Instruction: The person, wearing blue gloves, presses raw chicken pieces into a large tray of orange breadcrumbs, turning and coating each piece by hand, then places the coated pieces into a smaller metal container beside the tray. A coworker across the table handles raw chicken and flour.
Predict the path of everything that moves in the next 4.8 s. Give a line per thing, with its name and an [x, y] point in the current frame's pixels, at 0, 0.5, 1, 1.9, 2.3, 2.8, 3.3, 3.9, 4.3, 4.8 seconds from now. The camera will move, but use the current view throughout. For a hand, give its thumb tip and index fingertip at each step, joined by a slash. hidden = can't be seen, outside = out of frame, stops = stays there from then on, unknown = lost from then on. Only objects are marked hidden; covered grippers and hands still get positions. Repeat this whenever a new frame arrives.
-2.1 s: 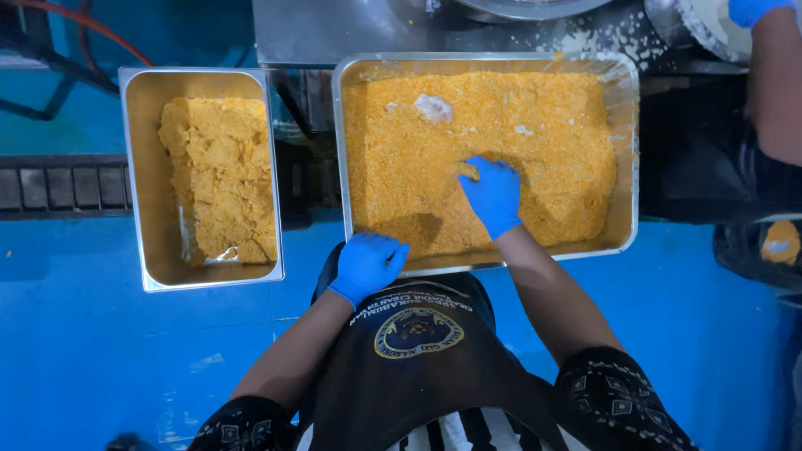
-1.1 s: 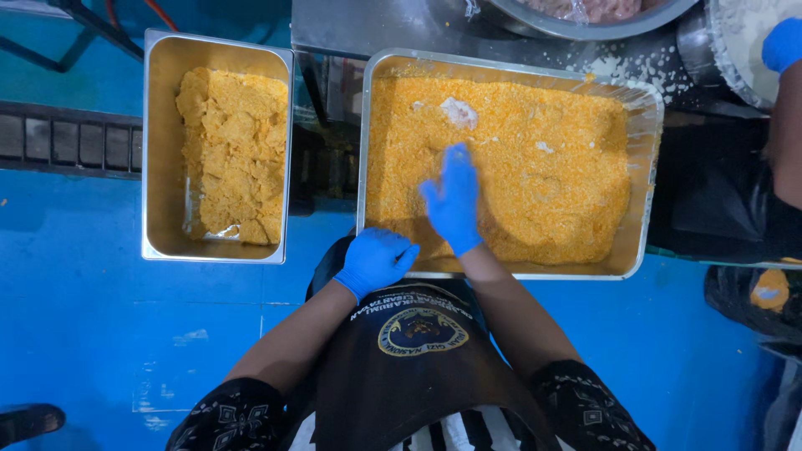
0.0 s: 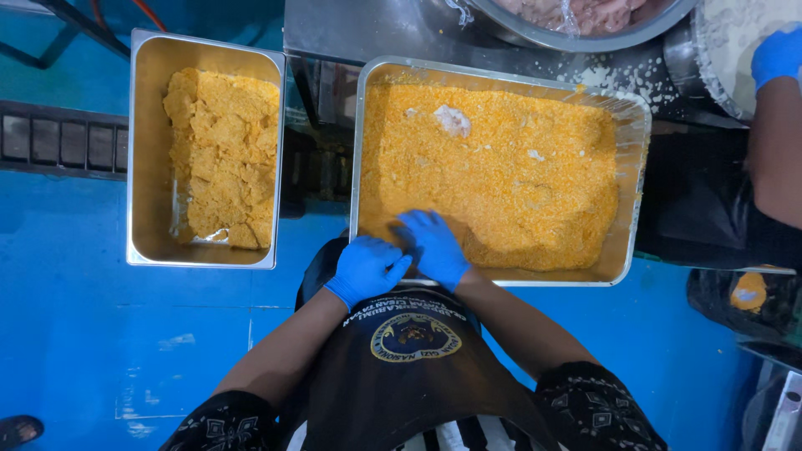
broad breaded chicken piece: hidden hidden [465, 160] [446, 161] [448, 164] [450, 168] [453, 171] [351, 142] hidden hidden
left hand: [408, 261]/[391, 267] [409, 261]/[392, 268] [413, 258]/[397, 265] [412, 259]/[396, 267] [411, 260]/[395, 267] [414, 257]/[398, 264] [423, 255]/[408, 261] [437, 245]/[421, 254] [430, 252]/[415, 257] [408, 260]/[392, 265]
right hand: [409, 249]/[397, 225] [445, 184]/[450, 184] [454, 162]/[459, 154] [434, 181]/[446, 162] [377, 201]/[408, 153] [418, 207]/[437, 159] [464, 174]/[469, 158] [378, 135]/[369, 123] [400, 168]/[406, 143] [422, 190]/[414, 180]

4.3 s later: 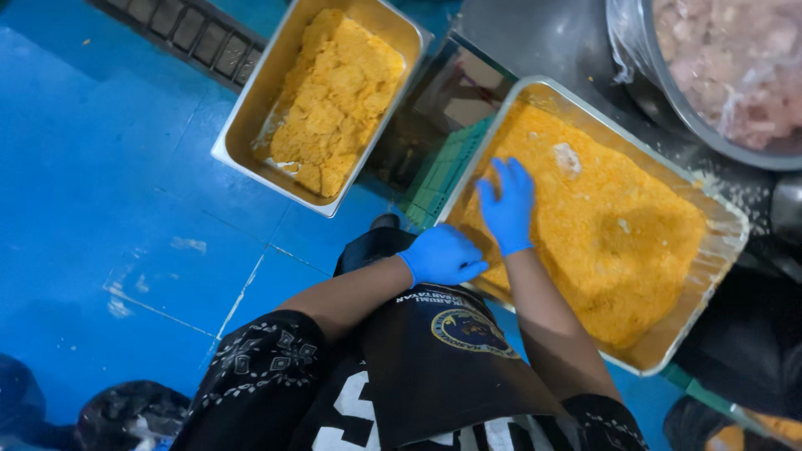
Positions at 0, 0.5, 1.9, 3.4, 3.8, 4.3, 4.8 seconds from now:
floured and crumbed chicken piece: [566, 158] [566, 158] hidden hidden [501, 212] [511, 203] [497, 177]
left hand: [482, 268]/[463, 267] [457, 266]/[439, 263] [452, 262]/[437, 261] [465, 265]/[449, 266] stops
right hand: [482, 181]/[498, 162] [492, 210]/[486, 197] [454, 199]/[462, 186] [490, 216]/[519, 180] [511, 208]/[513, 199] [525, 221]/[531, 209] [516, 235]/[523, 219]

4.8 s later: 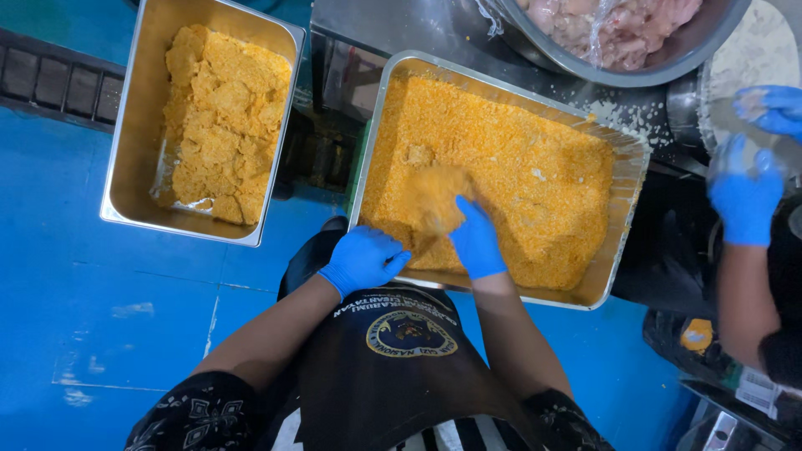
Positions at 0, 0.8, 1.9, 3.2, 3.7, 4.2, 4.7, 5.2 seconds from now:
floured and crumbed chicken piece: [419, 157] hidden hidden [461, 137] [427, 170] hidden hidden hidden
right hand: [452, 208]/[456, 190] [377, 181]/[410, 142] [388, 180]/[414, 141] [452, 151]/[464, 132] [448, 212]/[452, 207] [386, 197]/[393, 167] [450, 203]/[454, 189] [455, 195]/[445, 190]

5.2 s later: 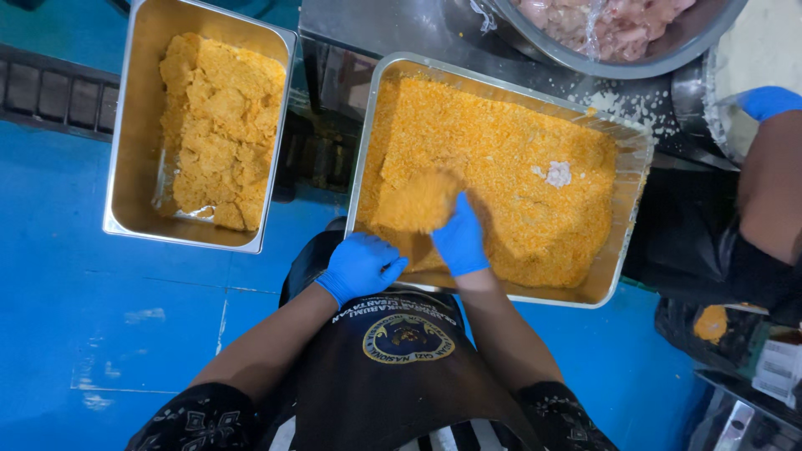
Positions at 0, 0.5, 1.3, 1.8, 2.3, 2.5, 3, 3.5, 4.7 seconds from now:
floured and crumbed chicken piece: hidden hidden [424, 184] [460, 181] [500, 155] [465, 132] hidden hidden [189, 105]
left hand: [403, 264]/[387, 268] [403, 262]/[385, 267] [412, 258]/[397, 261] [422, 256]/[404, 262] [436, 249]/[420, 250] [440, 244]/[424, 246] [432, 244]/[415, 247] [408, 258]/[392, 259] [396, 254]/[384, 254]
right hand: [455, 194]/[446, 188] [381, 179]/[413, 141] [414, 197]/[421, 169] [474, 170]/[460, 166] [515, 128]/[494, 132] [484, 98]/[457, 106] [415, 112]/[420, 103] [416, 236]/[413, 212] [423, 188]/[436, 170]

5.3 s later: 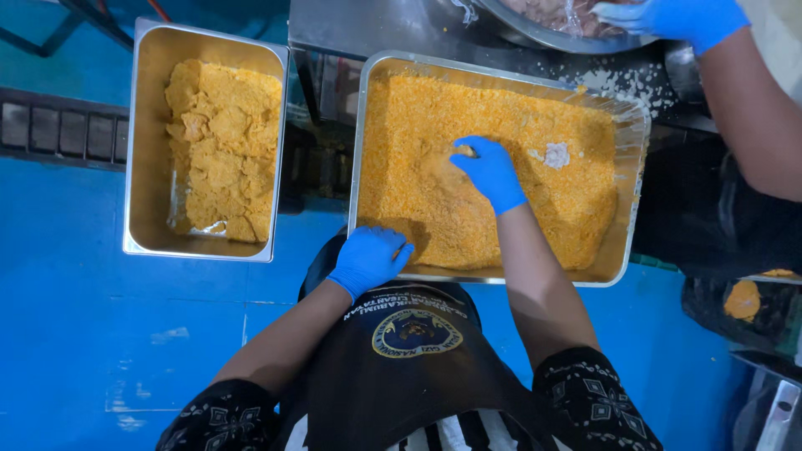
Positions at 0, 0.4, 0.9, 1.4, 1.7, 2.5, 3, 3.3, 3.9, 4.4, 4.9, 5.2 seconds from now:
long breaded chicken piece: [459, 154] [431, 165] hidden hidden hidden hidden [419, 165] [437, 164] [434, 163] hidden hidden hidden
right hand: [447, 159]/[450, 142] [439, 242]/[458, 198] [426, 173]/[449, 140] [381, 206]/[392, 157] [419, 222]/[444, 195] [433, 187]/[437, 168] [423, 180]/[430, 152] [447, 171]/[451, 156] [428, 210]/[426, 194] [394, 178]/[432, 139] [381, 215]/[398, 167] [442, 202]/[466, 189]

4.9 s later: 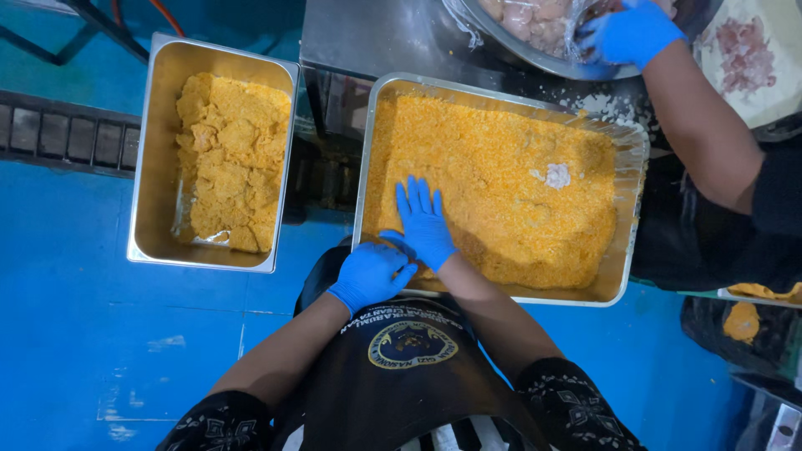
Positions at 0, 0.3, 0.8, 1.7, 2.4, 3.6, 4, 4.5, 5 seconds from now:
long breaded chicken piece: hidden hidden hidden [497, 185] [317, 144] hidden hidden hidden hidden
small breaded chicken piece: hidden hidden hidden hidden hidden hidden [520, 208] [464, 187] [424, 190]
left hand: [412, 270]/[398, 271] [413, 272]/[397, 276] [412, 271]/[397, 274] [423, 270]/[407, 273] [435, 260]/[421, 263] [388, 267]/[373, 268] [392, 267]/[376, 269] [401, 267]/[386, 268] [406, 267]/[392, 268]
right hand: [383, 229]/[401, 182] [444, 217]/[468, 205] [456, 193]/[452, 193] [494, 189]/[497, 180] [377, 124]/[370, 122] [515, 209]/[525, 207] [506, 197]/[517, 207] [465, 194]/[471, 184] [417, 236]/[426, 214]

